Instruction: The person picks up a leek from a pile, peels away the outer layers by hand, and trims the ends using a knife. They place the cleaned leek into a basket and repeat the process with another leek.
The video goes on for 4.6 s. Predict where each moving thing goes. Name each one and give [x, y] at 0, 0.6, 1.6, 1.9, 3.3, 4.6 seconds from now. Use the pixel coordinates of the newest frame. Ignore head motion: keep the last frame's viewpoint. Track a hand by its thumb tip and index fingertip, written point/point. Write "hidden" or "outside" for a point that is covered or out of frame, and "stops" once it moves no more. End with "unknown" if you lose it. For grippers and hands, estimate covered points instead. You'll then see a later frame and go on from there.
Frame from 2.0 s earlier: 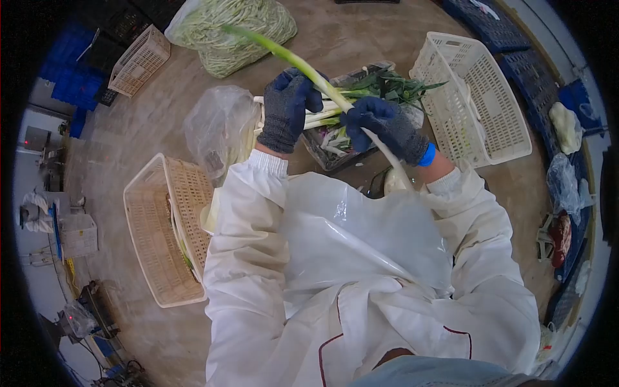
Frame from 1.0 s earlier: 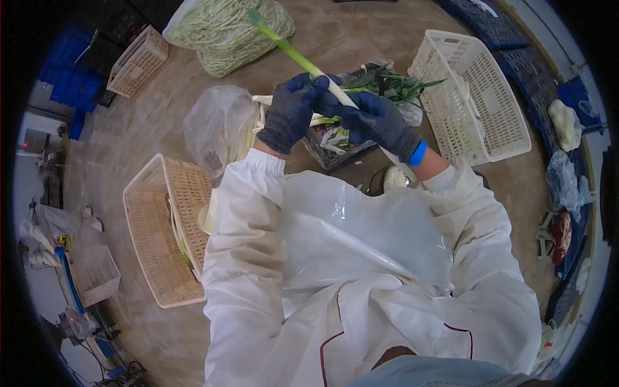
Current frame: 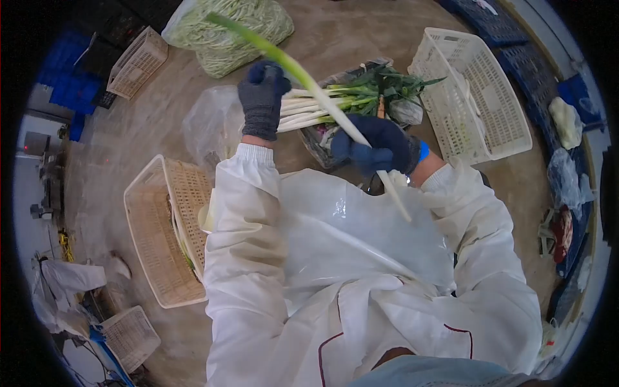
slender leek: [331, 107] [334, 101] [337, 104] [341, 106] [358, 101] [120, 225]
left hand: [284, 71]/[287, 68] [279, 60]/[293, 58] [288, 68]/[306, 68] [286, 74]/[303, 67] [314, 109]/[325, 88] [125, 206]/[113, 206]
right hand: [354, 124]/[342, 145] [351, 109]/[339, 128] [353, 105]/[342, 112] [354, 112]/[343, 121] [370, 99]/[367, 89] [403, 74]/[390, 73]

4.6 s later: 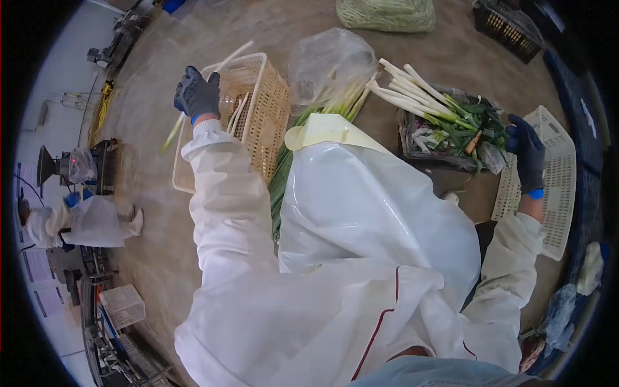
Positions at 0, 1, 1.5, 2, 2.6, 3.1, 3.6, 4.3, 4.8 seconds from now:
thick leek with green leaves: hidden [429, 91] [517, 76] [480, 79] [474, 73] [466, 65] [464, 74] [462, 93] [472, 104]
left hand: [219, 68]/[205, 62] [430, 128]/[424, 121] [451, 105]/[445, 97] [424, 27]/[445, 39] [420, 28]/[440, 34] [421, 26]/[437, 33] [439, 38]/[453, 38] [451, 77]/[451, 69] [443, 81]/[442, 70]
right hand: [523, 126]/[512, 118] [415, 85]/[415, 73] [561, 94]/[561, 79] [521, 130]/[525, 108] [540, 132]/[535, 107] [518, 133]/[523, 112] [478, 131]/[481, 117] [470, 126]/[473, 114] [481, 124]/[470, 124]

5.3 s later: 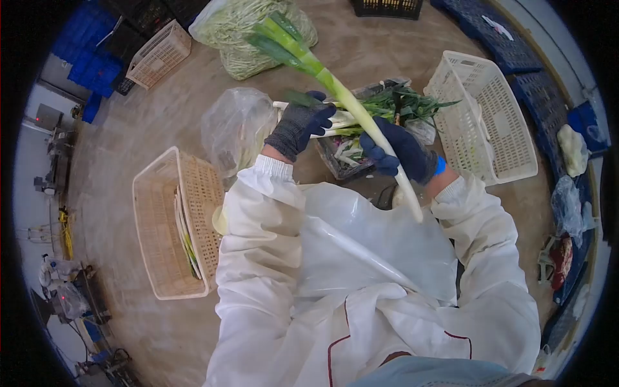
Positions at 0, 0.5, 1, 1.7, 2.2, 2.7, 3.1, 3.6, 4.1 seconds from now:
thick leek with green leaves: [360, 113] [352, 120] [348, 120] [346, 123] [345, 124] [345, 115] [348, 122] [349, 113] [340, 132]
left hand: [328, 103]/[329, 96] [306, 79]/[332, 72] [297, 83]/[325, 74] [293, 86]/[318, 78] [318, 97]/[328, 84] [301, 87]/[326, 82] [321, 97]/[326, 85] [294, 83]/[307, 78] [300, 96]/[298, 92]
right hand: [376, 117]/[368, 141] [370, 126]/[358, 146] [366, 127]/[354, 145] [361, 128]/[351, 145] [359, 133]/[346, 147] [360, 125]/[354, 127] [363, 125]/[348, 136] [358, 127]/[359, 124] [347, 144]/[339, 145]

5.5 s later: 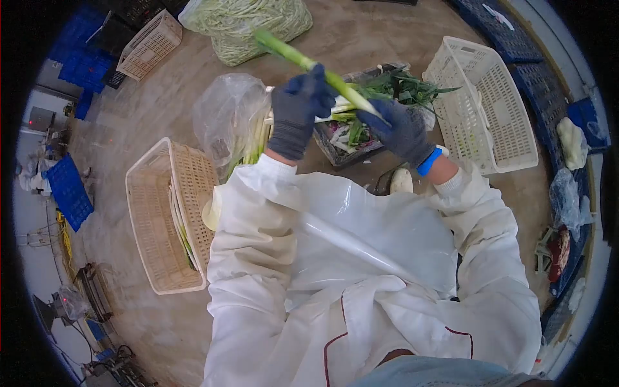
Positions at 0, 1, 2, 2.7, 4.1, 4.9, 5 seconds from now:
thick leek with green leaves: [360, 102] [362, 97] [367, 95] [366, 100] [389, 78] [352, 88] [351, 91]
left hand: [317, 69]/[327, 85] [322, 75]/[345, 79] [342, 88]/[348, 83] [343, 81]/[343, 78] [286, 73]/[297, 68] [298, 56]/[307, 49] [293, 57]/[304, 54]
right hand: [363, 118]/[369, 108] [372, 110]/[369, 81] [381, 108]/[373, 79] [377, 110]/[368, 83] [386, 93]/[370, 84] [370, 117]/[367, 95] [369, 115]/[368, 94]

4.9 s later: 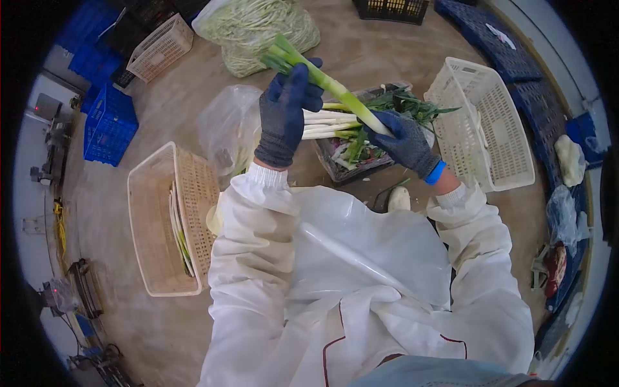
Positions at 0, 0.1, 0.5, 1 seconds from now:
thick leek with green leaves: [356, 106] [355, 109] [352, 124] [377, 124]
left hand: [309, 74]/[316, 68] [304, 75]/[314, 72] [299, 87]/[306, 81] [324, 101]/[323, 83]
right hand: [371, 135]/[370, 113] [371, 133]/[370, 112] [367, 144]/[354, 156] [391, 129]/[372, 163]

